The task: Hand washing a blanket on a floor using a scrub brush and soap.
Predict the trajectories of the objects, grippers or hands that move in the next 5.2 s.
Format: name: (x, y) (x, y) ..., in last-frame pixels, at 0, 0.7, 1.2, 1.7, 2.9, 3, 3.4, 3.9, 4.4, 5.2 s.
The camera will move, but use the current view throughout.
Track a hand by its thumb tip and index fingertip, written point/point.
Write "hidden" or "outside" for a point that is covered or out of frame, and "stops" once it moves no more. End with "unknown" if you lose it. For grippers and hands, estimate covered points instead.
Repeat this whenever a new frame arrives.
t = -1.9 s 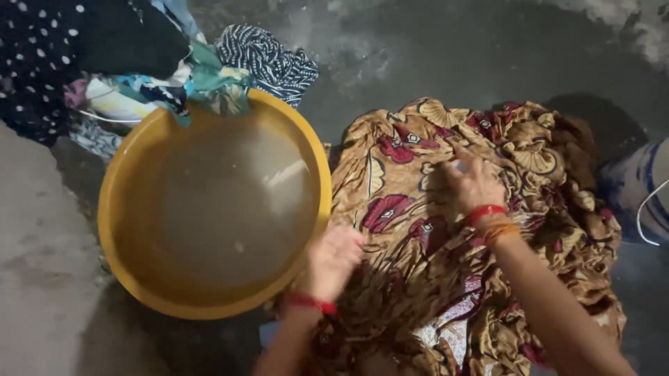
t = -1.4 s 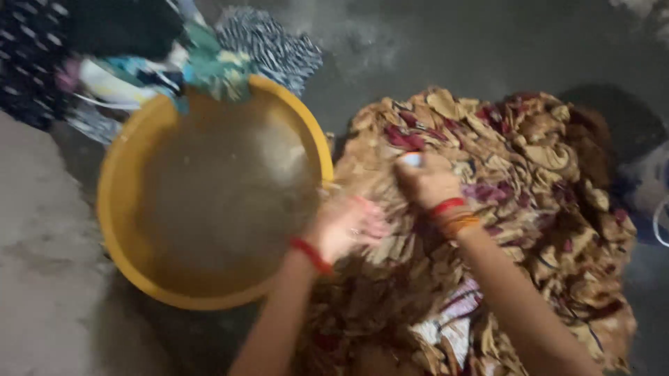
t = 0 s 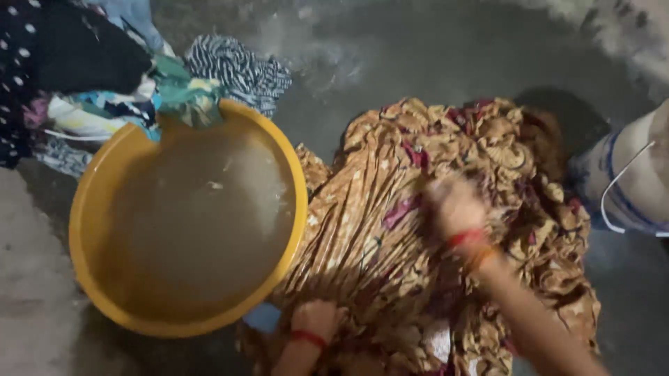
brown floral blanket: (434, 235) (446, 228) (448, 215) (447, 181) (452, 191) (450, 194) (453, 201) (458, 200) (455, 200) (448, 200)
orange and white scrub brush: (443, 191) (463, 226) (421, 160) (494, 73) (375, 218) (415, 161) (365, 250) (366, 238) (435, 125) (393, 236)
left hand: (345, 310)/(330, 312) (372, 241)/(372, 212) (370, 175)/(353, 149) (370, 144)/(361, 108) (359, 290)/(363, 283) (357, 294)/(362, 284) (369, 304)/(366, 296) (386, 312)/(375, 310) (362, 255)/(337, 227) (389, 304)/(398, 274)
right hand: (441, 195)/(449, 186) (457, 238)/(449, 223) (444, 176)/(409, 160) (487, 99)/(486, 82) (375, 230)/(368, 213) (403, 172)/(421, 171) (401, 218)/(385, 213) (374, 232)/(383, 218) (431, 121)/(457, 94) (406, 243)/(410, 242)

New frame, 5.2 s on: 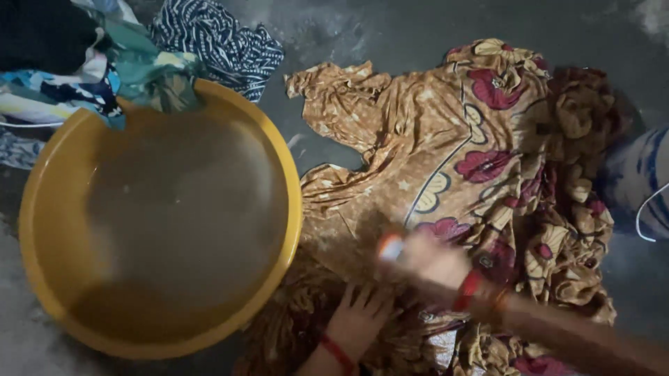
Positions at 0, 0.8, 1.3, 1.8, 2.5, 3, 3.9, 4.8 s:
brown floral blanket: (455, 214) (456, 214) (451, 205) (455, 217) (454, 204) (461, 208) (471, 218) (472, 201)
orange and white scrub brush: (391, 249) (463, 147) (419, 147) (405, 187) (445, 105) (494, 88) (397, 193) (436, 147)
left hand: (382, 325)/(394, 293) (378, 333)/(378, 328) unknown
right hand: (405, 259)/(409, 257) (449, 162)/(449, 152) (435, 172)/(403, 155) (401, 207)/(400, 192) (435, 122)/(447, 89) (473, 103)/(484, 79) (399, 207)/(396, 174) (431, 171)/(431, 153)

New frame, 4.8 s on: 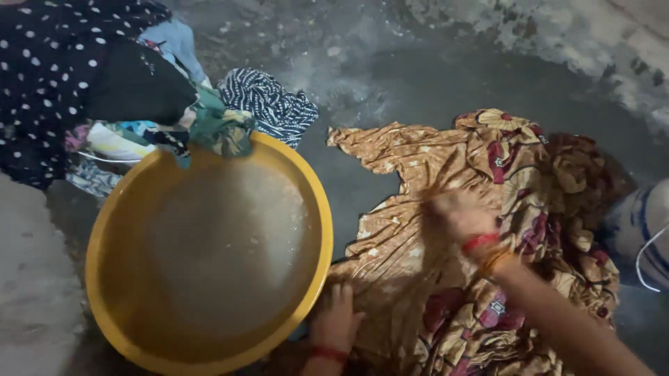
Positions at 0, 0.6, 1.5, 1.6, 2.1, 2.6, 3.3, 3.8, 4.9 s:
orange and white scrub brush: (439, 202) (421, 204) (419, 203) (457, 175) (438, 186) (431, 245) (516, 210) (445, 241) (418, 296)
left hand: (358, 312)/(346, 295) (367, 322)/(369, 318) (349, 316)/(352, 308) (355, 315)/(355, 306) (359, 335)/(362, 328) (393, 341)/(390, 338) (387, 324)/(382, 315) (330, 315)/(329, 320) (380, 297)/(378, 285)
right hand: (435, 223)/(435, 207) (431, 224)/(419, 206) (425, 223)/(413, 209) (458, 199)/(438, 176) (431, 207)/(429, 190) (433, 261)/(429, 246) (512, 233)/(492, 214) (438, 258)/(435, 251) (421, 302)/(423, 285)

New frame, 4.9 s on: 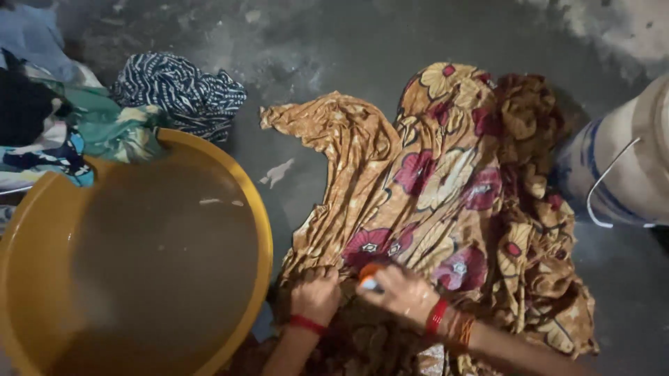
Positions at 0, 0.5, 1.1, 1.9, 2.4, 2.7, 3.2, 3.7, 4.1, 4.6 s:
brown floral blanket: (429, 225) (418, 231) (416, 234) (405, 236) (415, 230) (416, 242) (416, 246) (427, 240) (431, 233) (421, 240)
orange and white scrub brush: (370, 278) (496, 181) (473, 182) (513, 154) (364, 248) (458, 169) (473, 189) (445, 197) (362, 274) (428, 201)
left hand: (335, 285)/(332, 273) (315, 221)/(305, 219) (351, 304)/(348, 297) (352, 340)/(350, 345) (335, 309)/(335, 292) (335, 311)/(336, 298) (310, 309)/(314, 295) (338, 295)/(334, 288) (314, 291)/(313, 279) (331, 296)/(333, 282)
right hand: (373, 283)/(373, 266) (478, 183)/(493, 157) (462, 183)/(484, 159) (495, 158)/(529, 140) (374, 255)/(372, 242) (443, 202)/(440, 178) (470, 202)/(456, 186) (447, 220)/(430, 201) (380, 280)/(362, 272) (430, 216)/(426, 207)

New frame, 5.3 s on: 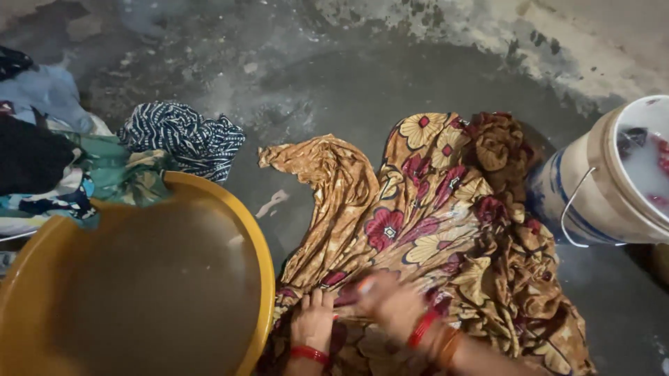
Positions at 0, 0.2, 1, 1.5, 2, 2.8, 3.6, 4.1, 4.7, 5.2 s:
brown floral blanket: (423, 256) (426, 252) (419, 255) (414, 255) (413, 251) (419, 251) (412, 244) (425, 248) (420, 250) (418, 248)
orange and white scrub brush: (366, 286) (395, 236) (473, 188) (457, 195) (374, 279) (506, 233) (379, 254) (377, 285) (458, 216) (442, 218)
left hand: (328, 307)/(327, 298) (333, 310)/(327, 297) (359, 300)/(363, 276) (335, 277)/(342, 251) (337, 319)/(340, 308) (378, 339)/(371, 350) (343, 336)/(344, 317) (348, 334)/(346, 327) (365, 342)/(365, 330) (363, 352)/(364, 337)
right hand: (375, 277)/(388, 273) (407, 257)/(394, 243) (463, 196)/(467, 182) (453, 201)/(457, 182) (387, 283)/(383, 274) (491, 235)/(514, 212) (388, 277)/(377, 255) (399, 284)/(384, 276) (446, 231)/(453, 203) (436, 237)/(425, 221)

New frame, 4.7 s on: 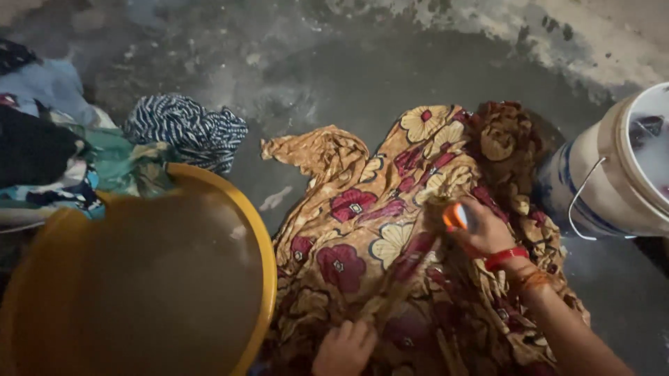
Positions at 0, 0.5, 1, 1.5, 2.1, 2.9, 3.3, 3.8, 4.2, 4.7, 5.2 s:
orange and white scrub brush: (457, 217) (442, 219) (416, 247) (386, 276) (378, 263) (417, 188) (411, 249) (375, 301) (460, 219) (447, 209) (447, 209)
left hand: (362, 342)/(363, 330) (361, 351)/(362, 337) (360, 352)/(359, 345) (363, 347)/(360, 347) (360, 345)/(357, 344) (353, 343)/(351, 344) (357, 355)/(354, 352) (354, 360)/(353, 355) (328, 345)/(331, 320) (204, 309)/(206, 307) (361, 305)/(364, 300)
right hand: (445, 232)/(452, 204) (434, 238)/(423, 221) (420, 262)/(412, 254) (401, 292)/(389, 284) (381, 281)/(375, 270) (414, 212)/(403, 196) (419, 271)/(413, 256) (389, 309)/(384, 298) (419, 220)/(404, 202) outside/(221, 364) (354, 322)/(355, 301)

